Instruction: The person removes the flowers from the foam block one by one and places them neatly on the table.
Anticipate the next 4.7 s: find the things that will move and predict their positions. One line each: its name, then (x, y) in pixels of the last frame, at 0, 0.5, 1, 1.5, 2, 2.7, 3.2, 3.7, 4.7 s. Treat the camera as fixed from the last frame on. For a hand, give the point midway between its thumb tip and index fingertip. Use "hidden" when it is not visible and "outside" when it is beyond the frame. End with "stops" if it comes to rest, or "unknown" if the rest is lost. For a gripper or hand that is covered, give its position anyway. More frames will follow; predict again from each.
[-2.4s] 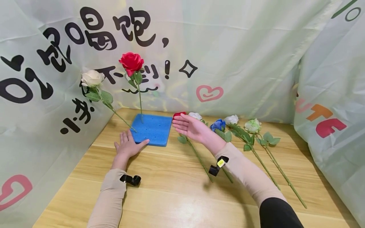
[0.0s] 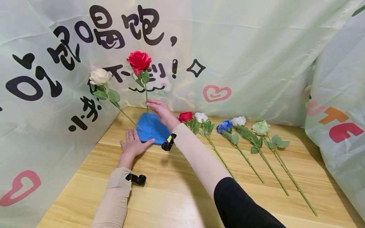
red artificial rose: (145, 80) (147, 82) (161, 81) (163, 80) (165, 79) (156, 83) (162, 73) (176, 66) (196, 93)
right hand: (149, 102) (149, 102) (157, 100) (159, 99) (160, 98) (155, 101) (159, 91) (169, 89) (198, 118)

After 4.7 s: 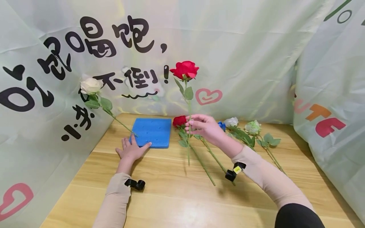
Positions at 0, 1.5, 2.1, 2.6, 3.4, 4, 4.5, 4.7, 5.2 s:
red artificial rose: (187, 96) (217, 127) (215, 133) stops
right hand: (191, 120) (233, 146) (225, 148) (225, 147) (234, 140) (241, 142) (225, 141) (216, 139) (197, 134)

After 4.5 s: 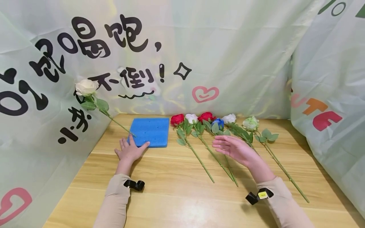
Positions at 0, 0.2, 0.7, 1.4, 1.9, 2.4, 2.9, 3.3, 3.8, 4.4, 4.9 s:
cream artificial rose: (99, 107) (99, 107) (99, 107) (99, 107) (99, 107) (99, 107) (99, 107) (99, 107) (112, 100) (129, 97) (135, 95)
right hand: (222, 138) (214, 137) (194, 132) (167, 118) (150, 111) (139, 111) (129, 112) (124, 117) (127, 115) (134, 117) (137, 114)

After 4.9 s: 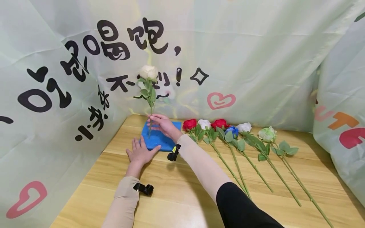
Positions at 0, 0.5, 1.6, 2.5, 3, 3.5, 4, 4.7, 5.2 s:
cream artificial rose: (151, 97) (161, 91) (183, 116) (232, 133) (255, 141) (278, 146) (302, 149) (304, 155) (304, 157)
right hand: (151, 116) (162, 112) (190, 138) (240, 155) (266, 165) (294, 173) (321, 178) (325, 178) (326, 178)

